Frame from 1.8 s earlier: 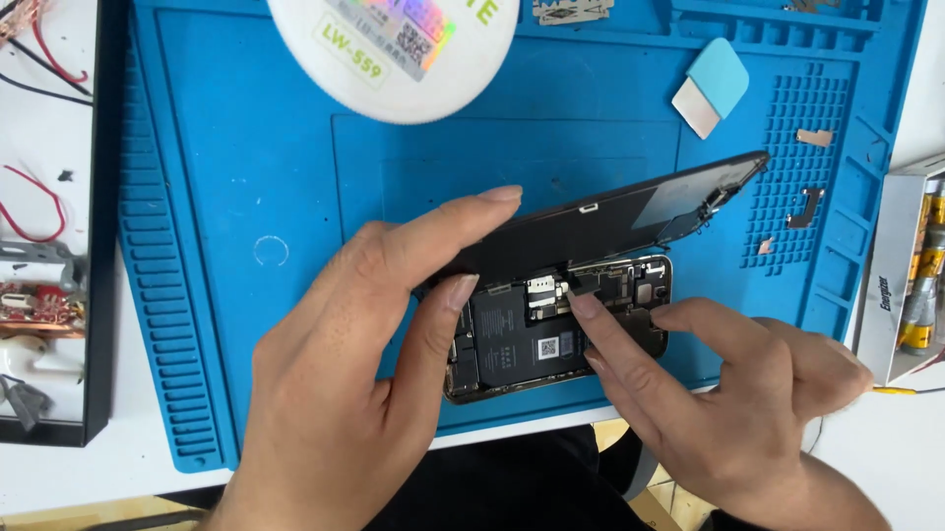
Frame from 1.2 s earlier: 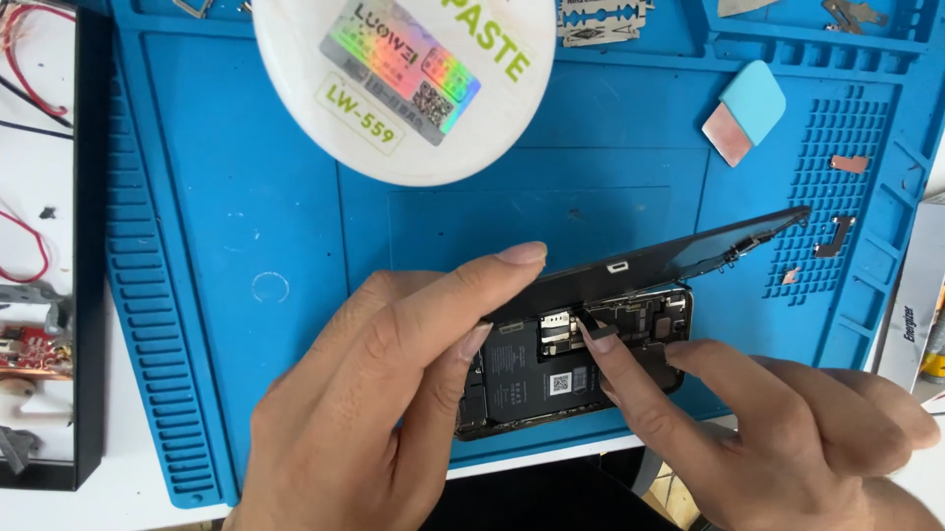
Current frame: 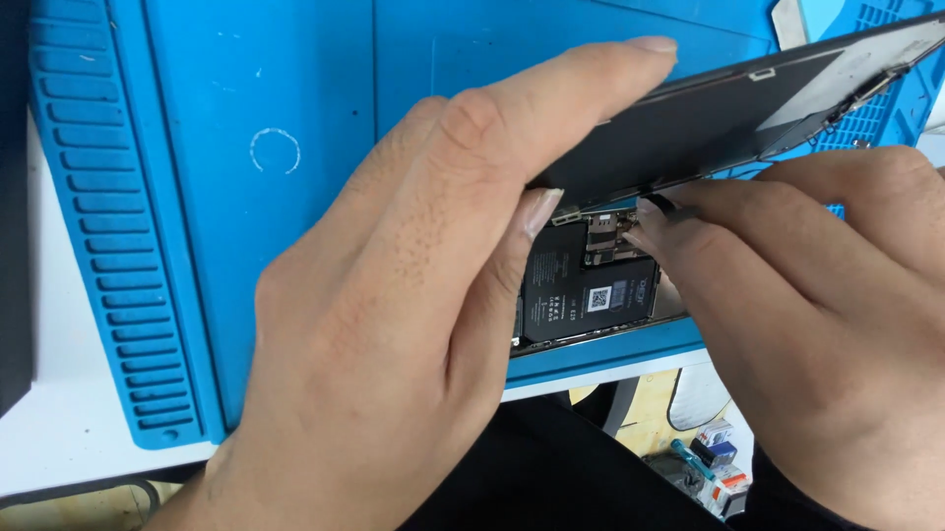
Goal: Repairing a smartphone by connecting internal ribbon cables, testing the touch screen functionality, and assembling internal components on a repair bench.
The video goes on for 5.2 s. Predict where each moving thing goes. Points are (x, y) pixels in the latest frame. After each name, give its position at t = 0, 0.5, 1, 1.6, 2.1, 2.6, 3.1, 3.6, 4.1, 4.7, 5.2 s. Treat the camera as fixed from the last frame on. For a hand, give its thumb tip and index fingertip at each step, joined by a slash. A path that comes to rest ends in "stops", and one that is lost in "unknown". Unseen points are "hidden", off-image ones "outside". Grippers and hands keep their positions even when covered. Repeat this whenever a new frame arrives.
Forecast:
phone display panel: (731, 118) (740, 125) (728, 126) (728, 126) (738, 129) (448, 237) (392, 207) (476, 206) stops
open phone body with battery: (598, 277) (598, 277) (598, 277) (598, 277) (598, 277) (598, 277) (604, 285) (621, 287) (668, 315) (726, 323) (710, 295)
left hand: (445, 265)/(475, 169) (438, 272)/(464, 180) (442, 268)/(467, 179) (450, 256)/(472, 173) (456, 248)/(476, 164) (379, 349)/(287, 234) (409, 359)/(203, 213) (493, 354)/(385, 223) (644, 387)/(761, 290) (783, 438)/(768, 331) (720, 390)/(726, 345)

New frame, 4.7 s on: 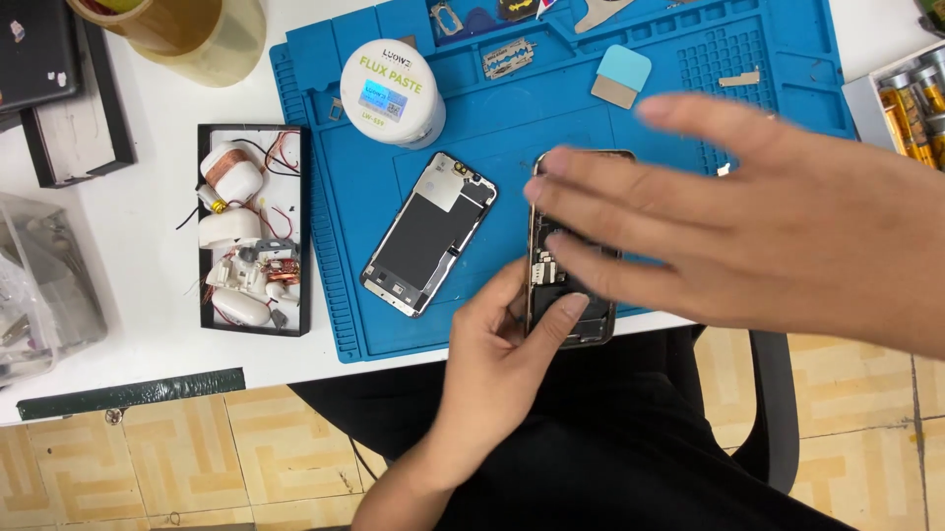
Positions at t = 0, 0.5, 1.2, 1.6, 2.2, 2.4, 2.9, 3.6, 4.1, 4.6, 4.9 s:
left hand: (577, 299)/(573, 247) (586, 296)/(573, 266) (583, 293)/(564, 259) (584, 294)/(564, 255) (583, 294)/(561, 257) (579, 293)/(560, 253) (584, 297)/(566, 256) stops
right hand: (680, 235)/(568, 240) (574, 274)/(573, 273) (569, 271)/(564, 271) (571, 263)/(562, 269) (567, 268)/(558, 267) (568, 265)/(552, 268) (563, 261)/(565, 263) (564, 264)/(552, 267) (558, 263)/(541, 263) (566, 273)/(574, 270) (565, 268)/(562, 267)

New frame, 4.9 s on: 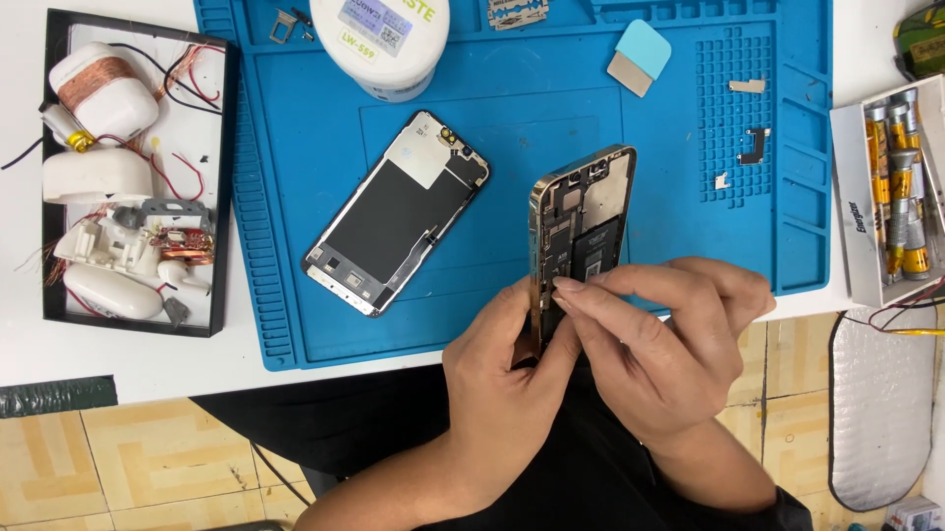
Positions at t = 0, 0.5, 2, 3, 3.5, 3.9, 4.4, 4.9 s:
open phone body with battery: (579, 251) (570, 247) (596, 293) (601, 270) (592, 251) (583, 239) (573, 237) (574, 237)
metal tweezers: hidden hidden outside hidden hidden (663, 338) (656, 306) (656, 290)
left hand: (583, 313)/(569, 272) (578, 311)/(561, 267) (561, 346)/(566, 231) (584, 315)/(566, 232) (577, 295)/(553, 228) (581, 280)/(581, 251) (574, 267)/(576, 239) (572, 267)/(577, 238)
right hand: (569, 280)/(568, 279) (565, 273)/(565, 274) outside unknown

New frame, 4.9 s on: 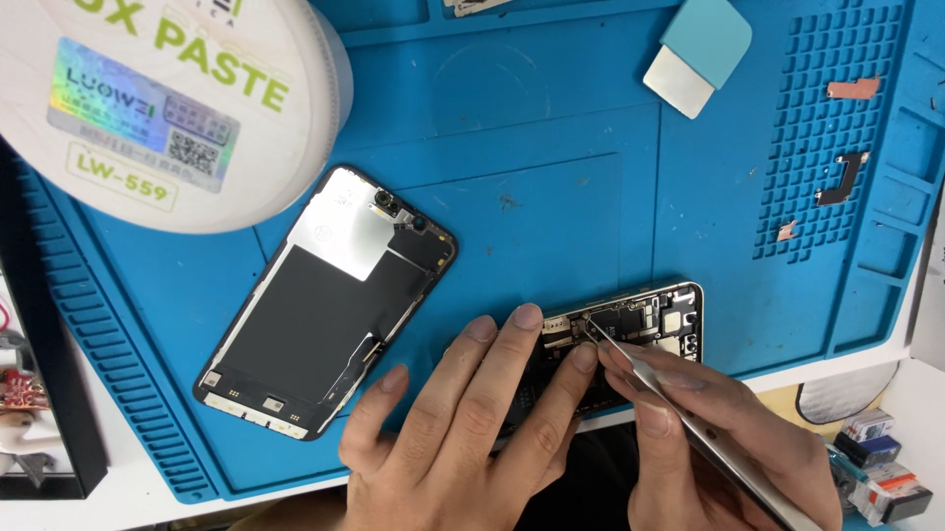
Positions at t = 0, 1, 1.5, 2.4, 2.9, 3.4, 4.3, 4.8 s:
phone display panel: (325, 302) (325, 302) (325, 302) (325, 302) (325, 302) (328, 277) (612, 324) (558, 311)
metal tweezers: (697, 428) (703, 459) (686, 459) outside hidden hidden hidden hidden
left hand: (583, 387)/(590, 343) (588, 418)/(589, 348) (590, 418)/(590, 347) (605, 432)/(609, 337) (587, 412)/(627, 345) (385, 444)/(202, 393) (561, 496)/outside (579, 455)/(554, 380)
right hand: (645, 380)/(641, 372) (643, 400)/(652, 386) (640, 403)/(647, 384) (838, 518)/outside unknown

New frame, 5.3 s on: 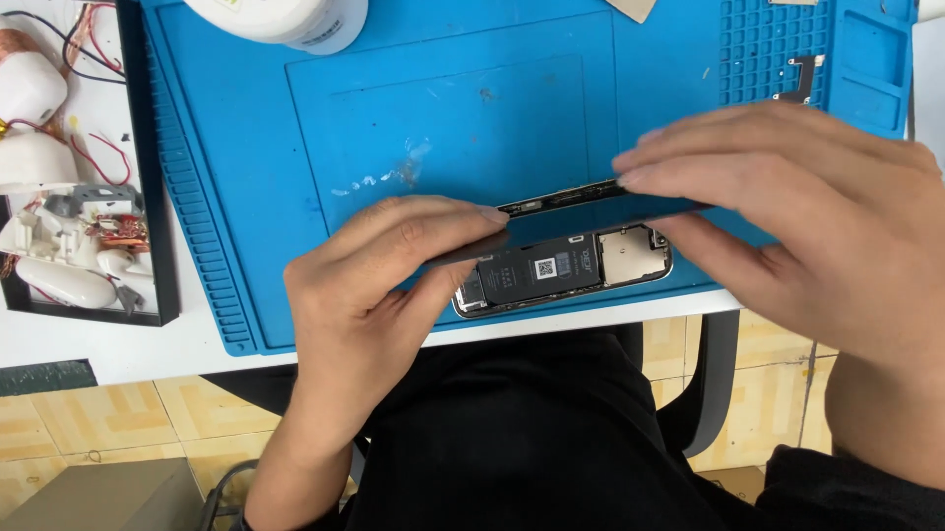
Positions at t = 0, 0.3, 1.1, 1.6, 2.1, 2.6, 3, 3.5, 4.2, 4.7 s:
phone display panel: (569, 224) (576, 225) (579, 218) (584, 234) (596, 238) (591, 229) (586, 229) (592, 239) (582, 237) (586, 232)
left hand: (486, 247)/(498, 225) (459, 244)/(473, 219) (447, 249)/(455, 235) (444, 264)/(450, 247) (458, 262)/(465, 244) (475, 249)/(481, 225) (478, 249)/(483, 220) (460, 254)/(462, 225) (469, 264)/(469, 231) (481, 263)/(479, 227)
right hand: (653, 237)/(632, 177) (596, 360)/(600, 297) (616, 298)/(619, 241) (609, 302)/(624, 252) (596, 298)/(608, 252) (575, 306)/(589, 253) (565, 310)/(591, 266) (593, 296)/(582, 272) (586, 304)/(587, 273) (581, 297)/(596, 274)

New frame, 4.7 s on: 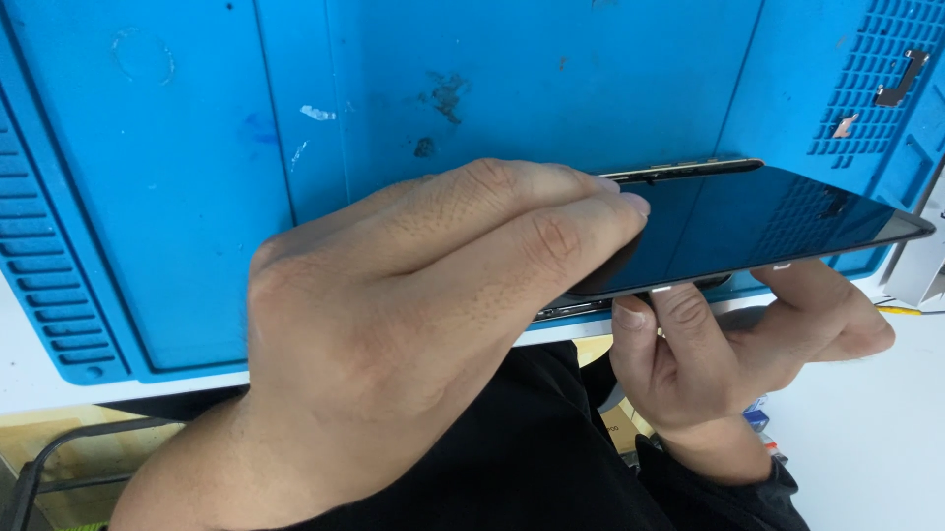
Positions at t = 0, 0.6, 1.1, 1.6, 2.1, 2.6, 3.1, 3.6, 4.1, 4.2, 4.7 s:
phone display panel: (716, 232) (712, 235) (710, 228) (705, 225) (699, 222) (697, 222) (696, 208) (702, 224) (718, 228) (721, 231) (768, 238)
left hand: (591, 271)/(611, 216) (585, 261)/(602, 201) (598, 271)/(615, 206) (589, 270)/(612, 206) (582, 270)/(606, 204) (584, 263)/(607, 198) (579, 248)/(607, 201) (585, 259)/(610, 210) (565, 246)/(607, 208) (551, 245)/(611, 208) (602, 254)/(649, 228)
right hand: (629, 299)/(651, 271) (638, 303)/(656, 267) (640, 298)/(652, 268) (641, 286)/(654, 276) (646, 290)/(655, 270) (645, 294)/(654, 285) (629, 289)/(644, 268) (563, 321)/(630, 288) (607, 326)/(630, 256) (609, 325)/(636, 264) (629, 333)/(655, 230)

